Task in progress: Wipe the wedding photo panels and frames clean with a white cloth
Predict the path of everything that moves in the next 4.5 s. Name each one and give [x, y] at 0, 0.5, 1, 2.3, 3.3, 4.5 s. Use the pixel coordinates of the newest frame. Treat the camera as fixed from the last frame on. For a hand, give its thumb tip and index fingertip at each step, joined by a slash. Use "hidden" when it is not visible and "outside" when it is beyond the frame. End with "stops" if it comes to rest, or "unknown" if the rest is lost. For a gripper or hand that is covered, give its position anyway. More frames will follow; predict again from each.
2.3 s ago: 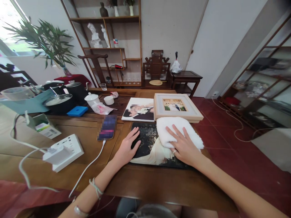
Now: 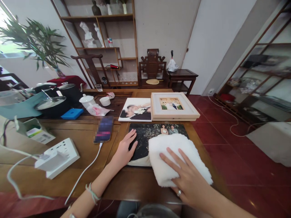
white folded cloth: [177, 159] [169, 132] [168, 147] [155, 133] [151, 147] [168, 133]
left hand: [137, 141]/[139, 134] [137, 141]/[139, 134] [137, 141]/[139, 134] [136, 142]/[141, 134] [128, 137]/[132, 128] [139, 144]/[143, 138]
right hand: [170, 185]/[170, 185] [159, 143]/[156, 141] [160, 169]/[158, 166] [143, 145]/[141, 139] [140, 170]/[138, 167] [160, 144]/[155, 140]

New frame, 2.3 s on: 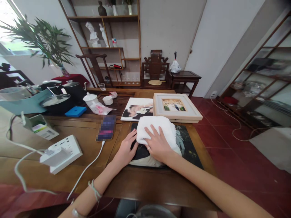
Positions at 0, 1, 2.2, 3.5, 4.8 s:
white folded cloth: [157, 133] [153, 147] [170, 133] [179, 133] [168, 162]
left hand: [138, 141]/[143, 134] [131, 136]/[135, 127] [141, 143]/[145, 138] stops
right hand: [145, 145]/[143, 139] [142, 169]/[140, 166] [162, 144]/[157, 140] [171, 143]/[166, 142] [163, 193]/[159, 191]

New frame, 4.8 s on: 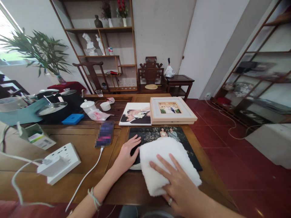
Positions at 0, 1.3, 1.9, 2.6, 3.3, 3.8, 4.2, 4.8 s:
white folded cloth: [167, 163] [160, 136] [188, 151] [150, 132] [158, 140] [146, 161] [221, 111] [207, 157]
dark wedding photo panel with white back and stand: [161, 148] [161, 148] [161, 148] [161, 148] [161, 149] [158, 163] [204, 133] [159, 150]
left hand: [139, 147]/[144, 142] [133, 142]/[136, 133] [142, 148]/[142, 140] [141, 148]/[144, 143] [124, 134]/[126, 131] [99, 137]/[114, 135] [138, 155]/[134, 141] [127, 152]/[126, 148]
right hand: [164, 195]/[159, 194] [148, 149]/[144, 145] [183, 170]/[176, 170] [141, 141]/[136, 137] [146, 157]/[143, 152] [145, 187]/[143, 188] [205, 148]/[208, 141] [222, 143]/[206, 139]

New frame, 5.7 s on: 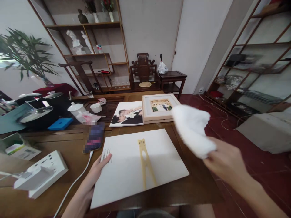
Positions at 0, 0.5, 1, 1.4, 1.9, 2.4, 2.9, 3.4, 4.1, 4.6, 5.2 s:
white folded cloth: [193, 129] [171, 144] [169, 142] [176, 141] [177, 141] [176, 136] [188, 136] [183, 128] [170, 134] [169, 133] [171, 140]
dark wedding photo panel with white back and stand: [139, 162] [145, 151] [145, 148] [147, 146] stops
left hand: [113, 155]/[115, 150] [124, 150]/[118, 148] [124, 148]/[116, 147] [126, 147]/[116, 146] [126, 145]/[116, 143] [125, 147]/[121, 139] [125, 147]/[124, 140] [128, 149]/[125, 138] [127, 148]/[128, 136] [124, 146]/[127, 135] [124, 147]/[127, 136]
right hand: [202, 149]/[207, 161] [173, 164]/[166, 162] [192, 154]/[174, 143] [193, 150]/[180, 143] [172, 160]/[166, 156] [181, 142]/[177, 137] [191, 127]/[192, 129] [191, 140]/[185, 134] [167, 147]/[162, 146] [167, 148]/[160, 147] [168, 154]/[161, 153]

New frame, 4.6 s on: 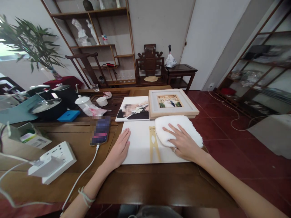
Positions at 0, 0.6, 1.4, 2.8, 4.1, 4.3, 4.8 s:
white folded cloth: [177, 131] [180, 138] [184, 149] [158, 150] [153, 131] [145, 140] [153, 138]
left hand: [130, 141]/[133, 131] [130, 143]/[134, 131] [130, 142]/[134, 131] [129, 143]/[133, 132] [127, 144]/[132, 135] [123, 140]/[126, 131] [125, 142]/[128, 133]
right hand: [174, 146]/[167, 144] [176, 153]/[169, 152] [181, 167]/[176, 171] [146, 176]/[145, 171] [143, 145]/[139, 139] [134, 158]/[132, 154] [143, 151]/[137, 145]

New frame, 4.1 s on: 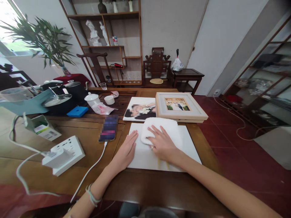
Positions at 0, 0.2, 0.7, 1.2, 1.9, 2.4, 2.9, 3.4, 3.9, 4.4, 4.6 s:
white folded cloth: [161, 133] [153, 140] [161, 139] [159, 153] [161, 129] [191, 129] [188, 140] [195, 154] [195, 154] [185, 141] [184, 139]
left hand: [135, 143]/[140, 134] [132, 138]/[134, 130] [134, 141]/[136, 132] [134, 145]/[137, 136] [137, 148]/[140, 141] [137, 149]/[140, 139] stops
right hand: [151, 145]/[146, 139] [142, 158]/[139, 154] [151, 151]/[145, 145] [149, 169]/[143, 161] [153, 136]/[150, 135] [202, 146]/[193, 148] [184, 155]/[177, 153] [195, 175]/[187, 175] [190, 173]/[179, 170] [175, 150]/[169, 146] [174, 149]/[166, 144]

